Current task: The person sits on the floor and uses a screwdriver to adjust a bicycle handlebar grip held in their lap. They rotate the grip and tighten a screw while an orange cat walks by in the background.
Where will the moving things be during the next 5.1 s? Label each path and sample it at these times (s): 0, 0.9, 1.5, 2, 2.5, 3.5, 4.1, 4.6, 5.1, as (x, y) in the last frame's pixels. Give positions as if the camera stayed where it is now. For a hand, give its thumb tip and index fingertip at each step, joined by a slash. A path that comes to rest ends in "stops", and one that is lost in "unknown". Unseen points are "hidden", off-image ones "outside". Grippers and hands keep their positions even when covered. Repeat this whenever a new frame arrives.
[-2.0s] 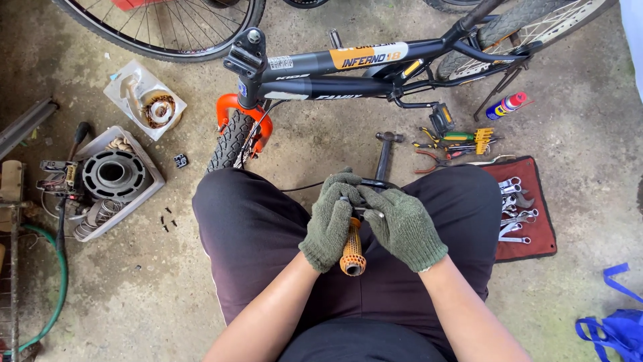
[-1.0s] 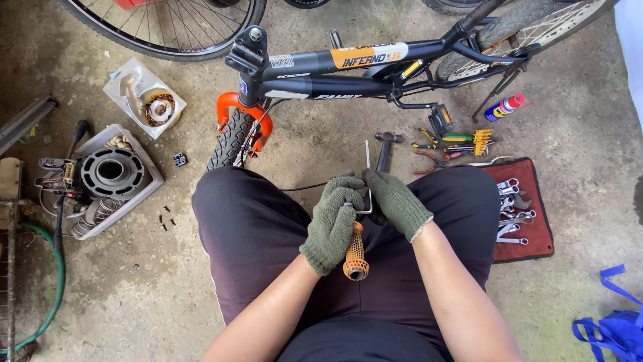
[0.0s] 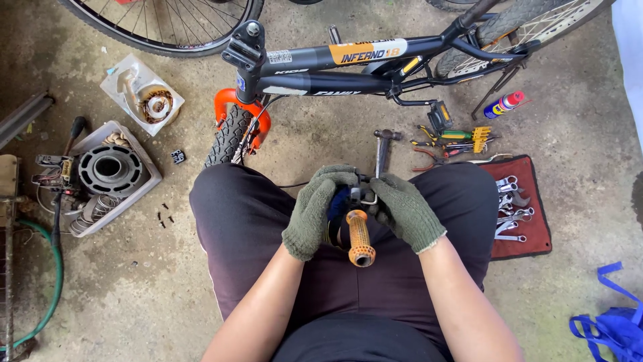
black handlebar with orange grips: (356, 218) (353, 216) (360, 222) (378, 260) (351, 217) (351, 207) (354, 198) (364, 190) (365, 189)
long silver hex key: (378, 169) (411, 158) (411, 198) (414, 215) (411, 197) (389, 161) (391, 222) (403, 223) (403, 226)
left hand: (349, 187)/(359, 177) (358, 194)/(362, 185) (339, 176)/(345, 165) (370, 258)/(382, 215) (347, 196)/(356, 174) (350, 178)/(354, 159) (338, 191)/(338, 146) (352, 186)/(345, 159) (363, 183)/(359, 171)
right hand: (376, 183)/(369, 184) (395, 177)/(395, 172) (381, 194)/(377, 184) (395, 206)/(387, 196) (387, 191)/(380, 181) (370, 180)/(368, 164) (371, 203)/(367, 190) (369, 201)/(376, 187) (369, 198)/(384, 171)

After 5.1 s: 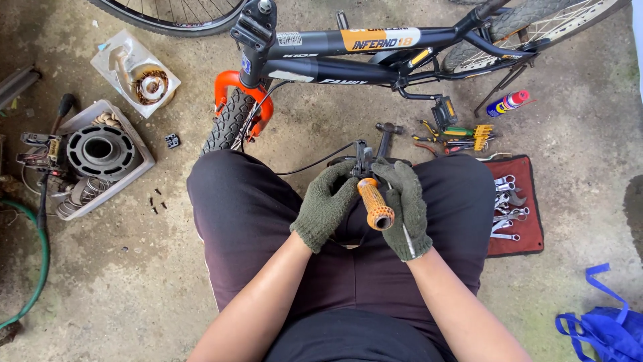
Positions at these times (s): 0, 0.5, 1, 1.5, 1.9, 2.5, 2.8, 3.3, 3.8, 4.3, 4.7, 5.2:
black handlebar with orange grips: (367, 185) (362, 189) (370, 191) (356, 187) (359, 183) (360, 186) (374, 181) (340, 177) (336, 169) (343, 172) stops
long silver hex key: (404, 225) (405, 220) (419, 169) (398, 178) (390, 163) (390, 181) (409, 170) (417, 180) (389, 183) (398, 162) (373, 159) (378, 158)
left hand: (365, 179)/(360, 166) (359, 178)/(354, 167) (362, 185)/(354, 165) (395, 238)/(399, 213) (399, 221)/(398, 207) (396, 235)/(388, 208) (390, 226)/(388, 198) (359, 181)/(346, 171) (341, 177)/(332, 161) (345, 182)/(336, 167) (345, 186)/(322, 156) (346, 190)/(329, 155)
right hand: (370, 195)/(388, 168) (368, 184)/(378, 167) (391, 149)/(381, 137) (371, 151)/(376, 128) (407, 117)/(399, 104) (434, 117)/(419, 120) (474, 125)/(456, 118) (411, 155)/(389, 146) (388, 170)/(376, 184) (425, 145)/(399, 152) (394, 144)/(375, 148) (385, 136)/(370, 152)

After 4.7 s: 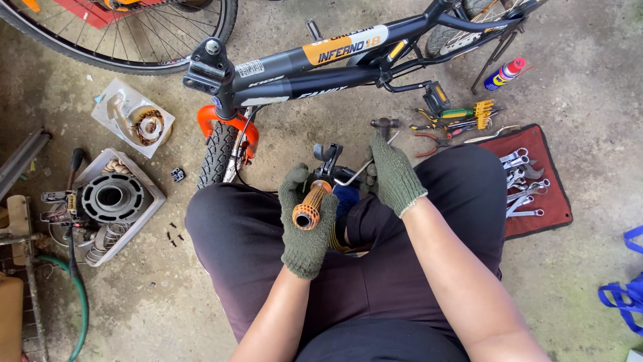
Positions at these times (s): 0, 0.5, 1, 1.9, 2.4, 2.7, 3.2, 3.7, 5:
black handlebar with orange grips: (320, 188) (324, 191) (323, 199) (338, 196) (342, 193) (341, 193) (345, 194) (340, 189) (349, 198)
long silver hex key: (369, 162) (369, 163) (367, 160) (371, 133) (388, 126) (379, 126) (371, 155) (368, 137) (381, 155)
left hand: (332, 200)/(304, 175) (334, 204)/(310, 173) (341, 199)/(331, 185) (342, 187)/(347, 189) (357, 202)/(346, 188) (351, 205)/(335, 177) (353, 208)/(338, 180) (348, 207)/(334, 177) (364, 212)/(348, 177)
right hand: (388, 143)/(369, 151) (372, 140)/(361, 158) (386, 132)/(364, 138) (365, 125)/(359, 138) (385, 126)/(374, 128) (376, 123)/(364, 133) (371, 132)/(361, 142) (369, 133)/(356, 132) (378, 134)/(377, 123)

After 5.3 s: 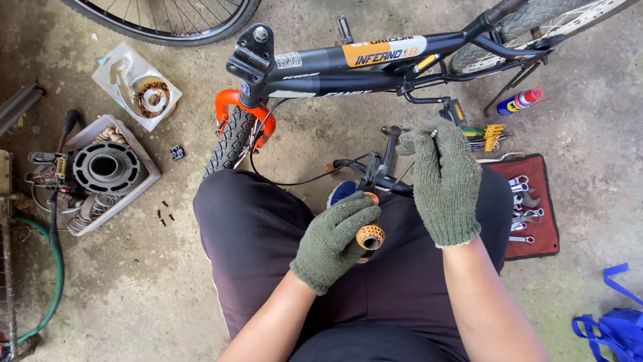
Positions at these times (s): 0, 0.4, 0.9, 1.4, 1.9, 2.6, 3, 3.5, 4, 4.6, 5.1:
black handlebar with orange grips: (371, 197) (364, 182) (384, 184) (384, 182) (374, 182) (372, 188) (363, 189) (365, 187) (359, 182) (350, 177) (347, 175)
long silver hex key: (411, 163) (387, 192) (404, 204) (399, 212) (393, 200) (386, 187) (383, 187) (397, 226) (381, 237) (403, 179) (405, 176)
left hand: (379, 250)/(379, 208) (369, 218)/(366, 185) (383, 245)/(396, 209) (388, 230)/(398, 210) (385, 232)/(400, 209) (395, 237)/(402, 220) (389, 235)/(396, 215) (383, 231)/(386, 216) (374, 216)/(374, 209) (363, 207)/(360, 201) (354, 202)/(353, 192)
right hand: (422, 139)/(427, 123) (374, 235)/(377, 230) (396, 248)/(392, 230) (382, 259)/(402, 200) (363, 209)/(363, 196) (389, 204)/(381, 187) (383, 202)/(378, 179) (405, 187)/(405, 171) (379, 210)/(368, 183) (395, 202)/(390, 183) (454, 174)/(455, 159)

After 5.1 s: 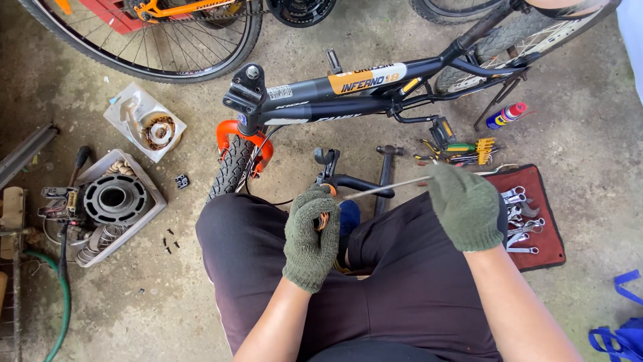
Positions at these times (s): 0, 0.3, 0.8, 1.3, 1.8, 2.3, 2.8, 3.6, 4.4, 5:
black handlebar with orange grips: (328, 188) (330, 189) (335, 194) (335, 195) (335, 194) (341, 200) (348, 199) (351, 203) (359, 208) (360, 209)
long silver hex key: (387, 187) (420, 153) (374, 150) (367, 158) (359, 164) (362, 152) (384, 155) (366, 167) (373, 160) (373, 173)
left hand: (337, 214)/(333, 204) (339, 214)/(335, 207) (347, 222)/(342, 217) (346, 221)/(340, 219) (344, 221)/(339, 218) (355, 234)/(351, 229) (362, 232)/(360, 226) (366, 237)/(362, 236) (377, 255)/(372, 249) (374, 259)/(371, 249)
right hand: (431, 182)/(431, 168) (382, 182)/(378, 193) (344, 184)/(348, 192) (355, 183)/(351, 202) (381, 186)/(367, 195) (350, 190)/(350, 199) (366, 184)/(364, 205) (363, 183)/(351, 205) (370, 186)/(359, 205) (359, 205)/(354, 199)

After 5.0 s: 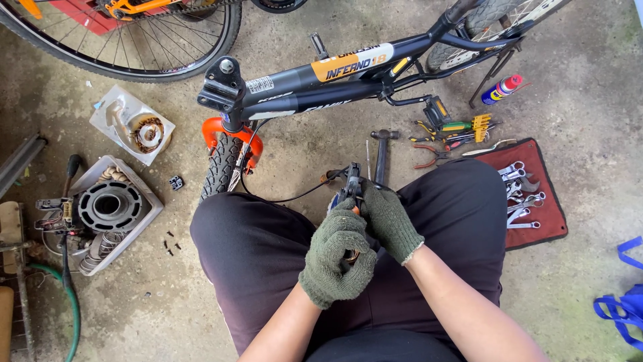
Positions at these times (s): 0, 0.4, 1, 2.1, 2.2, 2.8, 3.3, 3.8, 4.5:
black handlebar with orange grips: (355, 206) (346, 204) (343, 206) (336, 205) (333, 205) (325, 197) (329, 198) (333, 192) (323, 197)
long silver hex key: (369, 166) (368, 170) (363, 169) (370, 154) (365, 153) (356, 231) (358, 233) (358, 208) (373, 214)
left hand: (371, 257)/(367, 247) (375, 257)/(369, 253) (380, 248)/(364, 254) (378, 242)/(361, 252) (374, 240)/(359, 249) (341, 219)/(350, 231) (334, 221)/(349, 233) (342, 212)/(354, 222) (341, 226)/(347, 222)
right hand: (357, 199)/(351, 194) (361, 190)/(353, 206) (354, 186)/(355, 199) (359, 143)/(362, 140) (355, 154)/(351, 142) (352, 254)/(348, 237) (351, 251)/(348, 237) (348, 222)/(356, 204) (369, 208)/(387, 175)

